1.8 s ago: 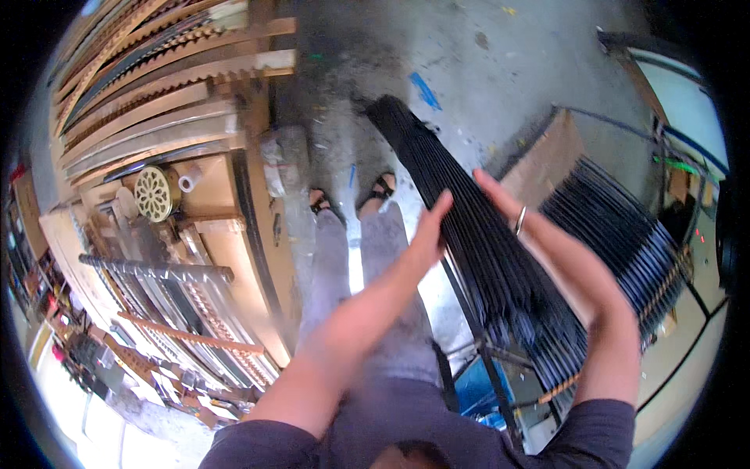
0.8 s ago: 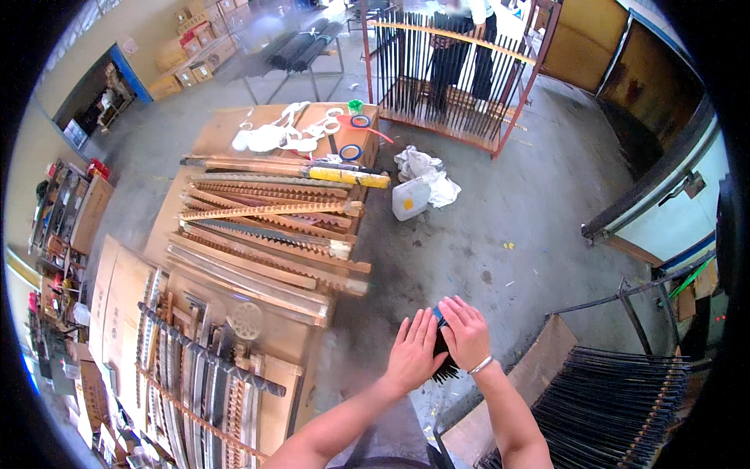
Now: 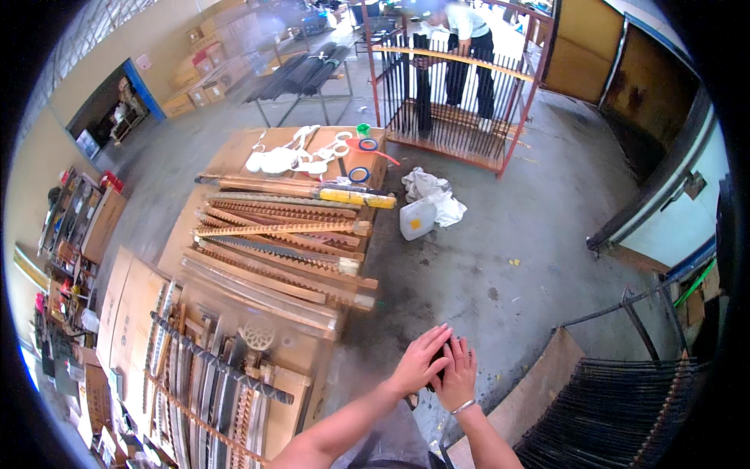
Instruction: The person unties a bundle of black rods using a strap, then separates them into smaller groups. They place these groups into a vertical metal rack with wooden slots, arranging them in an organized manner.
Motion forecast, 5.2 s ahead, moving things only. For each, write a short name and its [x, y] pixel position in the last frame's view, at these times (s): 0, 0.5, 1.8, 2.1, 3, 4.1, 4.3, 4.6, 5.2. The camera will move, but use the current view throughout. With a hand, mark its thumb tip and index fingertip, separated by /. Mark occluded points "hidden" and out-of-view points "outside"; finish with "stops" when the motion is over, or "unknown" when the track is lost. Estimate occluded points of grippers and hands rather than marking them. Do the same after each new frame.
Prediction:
thick bundle of black rods: [436, 366] [445, 374] [442, 353] [434, 337] [421, 220] [383, 195] [380, 204] [376, 206] [375, 211]
left hand: [446, 359]/[450, 331] [445, 365]/[453, 340] [436, 331]/[452, 339] [439, 359]/[438, 310] [438, 217]/[420, 193] [385, 206]/[345, 206] [379, 280]/[359, 288] [418, 326]/[404, 333] [437, 369]/[427, 378]
right hand: [431, 375]/[450, 348] [440, 379]/[463, 348] [437, 365]/[453, 340] [441, 344]/[448, 322] [424, 233]/[424, 212] [389, 206]/[384, 194] [386, 207]/[382, 198] [381, 207]/[378, 198] [379, 202]/[375, 191]

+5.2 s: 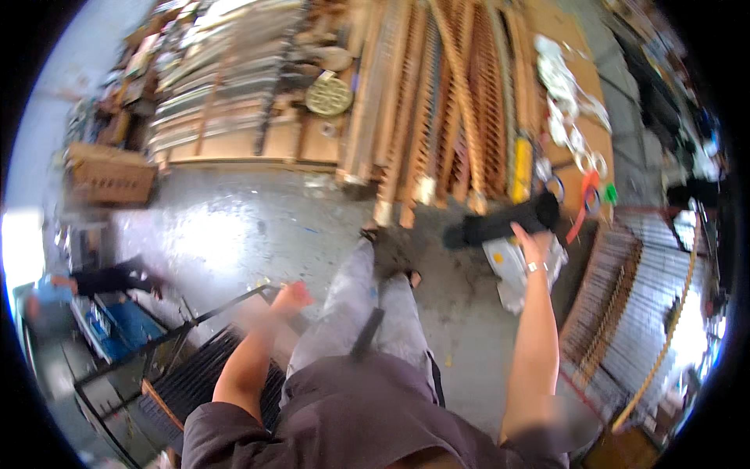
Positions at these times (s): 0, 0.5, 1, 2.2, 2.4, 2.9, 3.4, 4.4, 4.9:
thick bundle of black rods: [504, 223] [490, 209] stops
white notched strip: hidden outside outside outside outside [279, 4] outside [230, 10] [218, 59]
brown notched wooden strip: [211, 106] [211, 106] [211, 106] [211, 106] [211, 106] [211, 106] [211, 106] [211, 106] [200, 72]
left hand: [315, 298]/[309, 286] [287, 306]/[280, 298] [244, 214]/[240, 209] [270, 76]/[268, 70] [269, 78]/[268, 71] [268, 79]/[269, 72] [268, 78]/[269, 72] [259, 74]/[250, 64] [201, 130]/[199, 131]
right hand: [516, 229]/[532, 221] [497, 339]/[509, 331] [394, 336]/[401, 334] [347, 26]/[355, 22] [365, 8]/outside [362, 2]/outside outside [273, 57]/[275, 58] [216, 132]/[222, 132]

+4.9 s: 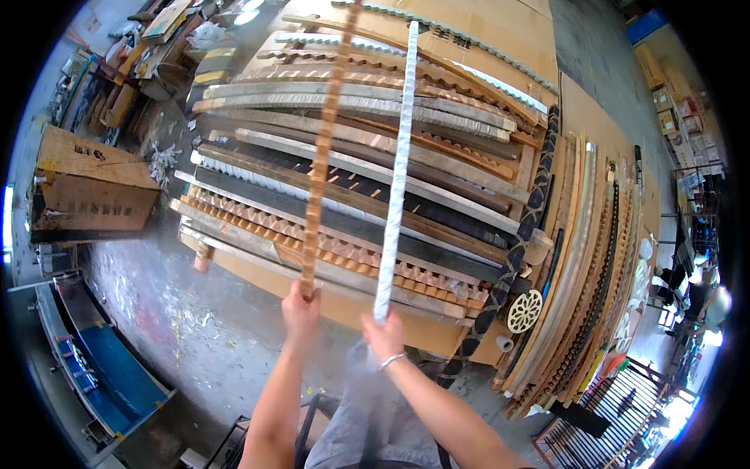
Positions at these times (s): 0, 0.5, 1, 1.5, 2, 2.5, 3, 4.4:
white notched strip: [400, 176] [365, 160] [356, 166] [358, 171] [340, 184] [333, 185] [347, 167] [347, 167]
brown notched wooden strip: [322, 152] [332, 162] [319, 166] [334, 166] [308, 177] [295, 174] [456, 204] [567, 307]
black wrapped strip with tan zigzag: [521, 240] [521, 240] [545, 238] [481, 211] [478, 208] [477, 216] [490, 245] [490, 245]
left hand: [319, 291]/[311, 288] [330, 300]/[322, 284] [315, 301]/[304, 284] [323, 304]/[315, 288] [300, 307]/[291, 291] [281, 302]/[277, 283] [395, 377]/[390, 351] [302, 397]/[301, 383]
right hand: [359, 315]/[369, 315] [463, 323]/[495, 311] [494, 321]/[511, 316] [437, 301]/[462, 291] [436, 299]/[459, 290] [438, 301]/[468, 291] [394, 358]/[411, 333] [526, 389]/[543, 382]

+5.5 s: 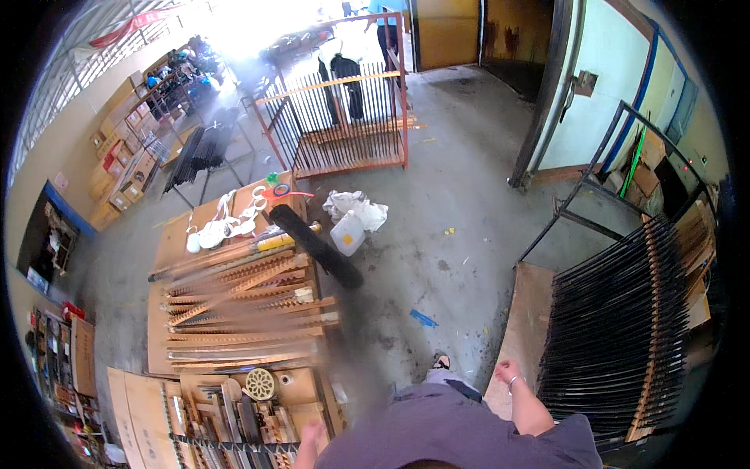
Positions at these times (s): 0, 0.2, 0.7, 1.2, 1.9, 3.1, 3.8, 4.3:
thin bundle of black rods: hidden hidden hidden hidden hidden [649, 347] [632, 321] [649, 297]
left hand: [327, 426]/[327, 425] [348, 384]/[345, 381] [365, 342]/[365, 344] [427, 227]/[428, 225] [604, 289]/[607, 289] [652, 352]/[656, 342] [651, 317]/[651, 312] [650, 302]/[650, 297]
right hand: [497, 368]/[498, 368] [515, 364]/[516, 364] [514, 391]/[514, 395] [541, 385]/[537, 387] [643, 369]/[644, 380] [641, 347]/[646, 348] [611, 312]/[613, 316] [650, 326]/[657, 333]

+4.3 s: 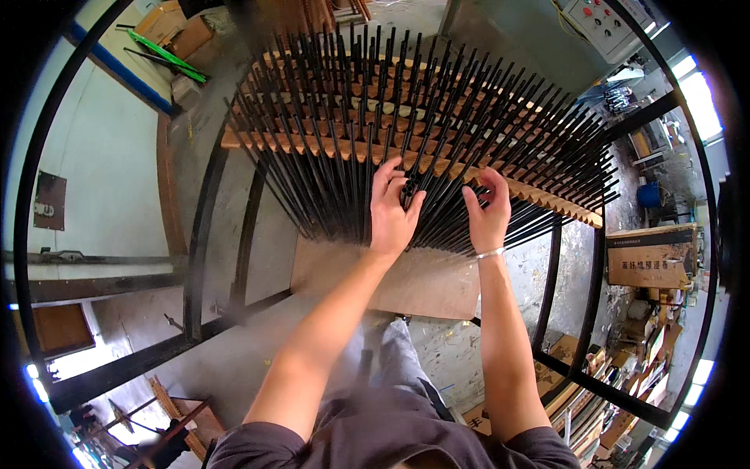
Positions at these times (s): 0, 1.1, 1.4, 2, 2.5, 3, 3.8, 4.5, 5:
thin bundle of black rods: [409, 191] [430, 273] [353, 239] [314, 167] [324, 167] [352, 246] [237, 174] [240, 165] [268, 262]
left hand: [421, 191]/[410, 186] [446, 269]/[433, 261] [364, 231]/[348, 229] [337, 167]/[318, 138] [354, 171]/[330, 149] [355, 242]/[345, 225] [261, 171]/[251, 161] [275, 175]/[251, 152] [280, 269]/[271, 259]
right hand: [465, 192]/[484, 173] [391, 284]/[397, 262] [328, 269]/[332, 249] [388, 161]/[405, 143] [354, 175]/[356, 152] [357, 261]/[360, 246] [300, 201]/[306, 178] [256, 162]/[263, 139] [312, 258]/[313, 253]

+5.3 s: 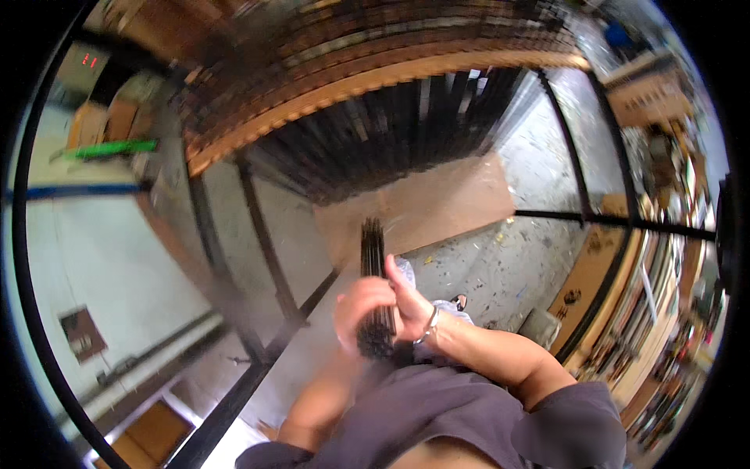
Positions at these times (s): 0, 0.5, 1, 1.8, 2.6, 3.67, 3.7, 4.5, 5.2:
thin bundle of black rods: [374, 293] [587, 365] [643, 333] [643, 321] [631, 303] [656, 307] [656, 307] [656, 307] hidden
left hand: [399, 311]/[387, 299] [564, 404]/[575, 402] [594, 373]/[608, 381] [615, 263]/[620, 250] [631, 260]/[631, 253] [655, 315]/[648, 313] [658, 311]/[650, 311] [601, 347]/[599, 325] [465, 381]/[463, 375]
right hand: [394, 258]/[366, 289] [585, 353]/[569, 358] [620, 357]/[619, 347] [608, 372]/[615, 370] [605, 368]/[614, 362] [668, 293]/[666, 288] [670, 290]/[669, 284] [609, 317]/[609, 310] [471, 68]/[453, 87]

